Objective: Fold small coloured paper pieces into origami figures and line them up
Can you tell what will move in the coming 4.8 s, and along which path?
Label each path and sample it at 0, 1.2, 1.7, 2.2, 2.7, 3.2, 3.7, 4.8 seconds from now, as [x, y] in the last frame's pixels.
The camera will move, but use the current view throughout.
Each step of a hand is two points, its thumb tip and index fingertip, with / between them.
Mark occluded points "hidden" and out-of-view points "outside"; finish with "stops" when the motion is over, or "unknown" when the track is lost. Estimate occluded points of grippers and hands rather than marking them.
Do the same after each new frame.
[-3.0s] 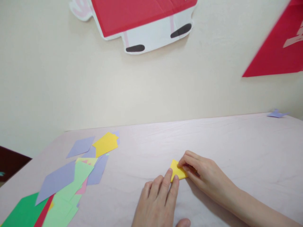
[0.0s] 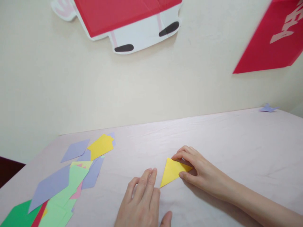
yellow origami paper: [173, 170] [175, 177] [171, 169] stops
left hand: [164, 205]/[158, 194] [174, 211]/[169, 180] [172, 206]/[172, 177] [187, 217]/[174, 179] [186, 218]/[173, 177] [185, 219]/[174, 177] [185, 220]/[175, 178] [179, 215]/[176, 179]
right hand: [184, 173]/[174, 164] [184, 183]/[180, 183] [177, 162]/[179, 167] [175, 159]/[175, 164] [175, 160]/[173, 164] [176, 160]/[172, 165] [175, 165]/[171, 165] [185, 171]/[171, 162]

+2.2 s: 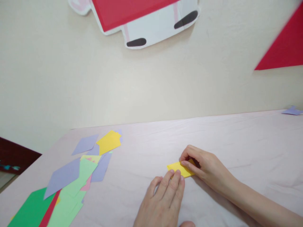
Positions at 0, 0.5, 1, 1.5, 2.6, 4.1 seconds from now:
yellow origami paper: [181, 169] [181, 168] [181, 169] [181, 169] [182, 169] [185, 178]
left hand: [197, 222]/[183, 181] [196, 223]/[182, 178] [195, 223]/[182, 178] [195, 225]/[183, 179] [188, 218]/[185, 180] [188, 217]/[184, 177]
right hand: [184, 160]/[184, 165] [184, 161]/[182, 165] [185, 161]/[181, 166] [185, 166]/[180, 165] [195, 173]/[181, 163] [189, 167]/[188, 177]

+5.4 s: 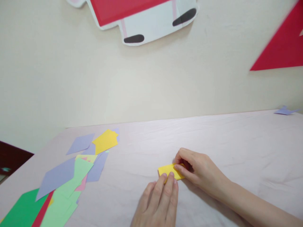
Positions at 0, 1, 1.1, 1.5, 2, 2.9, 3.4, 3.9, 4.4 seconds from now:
left hand: [175, 207]/[175, 182] [185, 223]/[174, 183] [185, 222]/[175, 183] [187, 225]/[175, 182] [187, 222]/[171, 183] [187, 213]/[176, 182] [173, 202]/[164, 187] [162, 186]/[162, 165] [167, 182]/[171, 165]
right hand: [178, 164]/[178, 169] [178, 163]/[178, 167] [178, 163]/[178, 167] [179, 163]/[176, 166] [180, 177]/[173, 172] [189, 176]/[174, 170] [187, 177]/[174, 169] [193, 183]/[173, 166] [190, 183]/[170, 168]

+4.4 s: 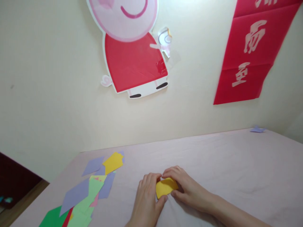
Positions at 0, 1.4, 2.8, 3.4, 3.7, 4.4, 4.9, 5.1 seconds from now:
yellow origami paper: [166, 187] [171, 175] [168, 174] [170, 176] [171, 177] [169, 174] [169, 166] [169, 166]
right hand: [178, 195]/[162, 182] [172, 170]/[172, 167] [170, 172]/[169, 174] [172, 170]/[173, 176] [171, 170]/[171, 175] [170, 169]/[172, 177] [175, 164]/[176, 170] [176, 163]/[175, 167]

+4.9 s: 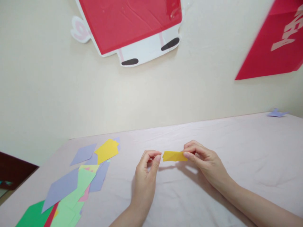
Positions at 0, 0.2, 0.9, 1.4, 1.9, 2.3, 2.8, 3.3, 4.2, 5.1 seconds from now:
yellow origami paper: [175, 156] [175, 155] [168, 161] [172, 157] [170, 158] [171, 160] [168, 168] [174, 162] [173, 160] [178, 163]
left hand: [159, 155]/[161, 157] [166, 161]/[164, 161] [170, 163]/[172, 159] [167, 163]/[157, 149] [168, 163]/[163, 158] [175, 169]/[168, 158] [181, 177]/[167, 156] [171, 167]/[171, 163] [176, 170]/[175, 175] [173, 168]/[173, 172]
right hand: [183, 153]/[185, 160] [185, 152]/[183, 157] [182, 161]/[172, 155] [181, 159]/[176, 156] [181, 160]/[177, 157] [181, 161]/[178, 164] [179, 167]/[177, 172] [181, 164]/[179, 169] [183, 164]/[188, 169] [182, 167]/[177, 167]

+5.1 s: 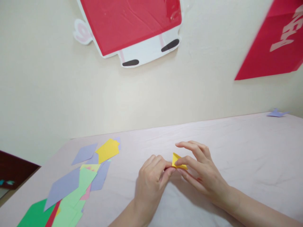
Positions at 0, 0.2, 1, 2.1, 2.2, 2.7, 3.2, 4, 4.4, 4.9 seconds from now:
yellow origami paper: [178, 162] [177, 166] [176, 177] [174, 178] [173, 178] [173, 176] [174, 176] [177, 177] stops
left hand: [173, 167]/[173, 171] [174, 168]/[176, 170] [175, 172]/[172, 161] [169, 182]/[177, 184] [169, 183]/[177, 184] [169, 186]/[178, 188] [170, 196]/[179, 189] [173, 197]/[178, 188] [173, 197]/[179, 187] [174, 201]/[180, 185]
right hand: [182, 166]/[177, 166] [182, 166]/[176, 168] [176, 167]/[173, 164] [179, 181]/[176, 184] [177, 180]/[176, 184] [176, 182]/[179, 189] [179, 174]/[177, 171] [181, 175]/[174, 163] [187, 178]/[178, 176] [182, 173]/[179, 178]

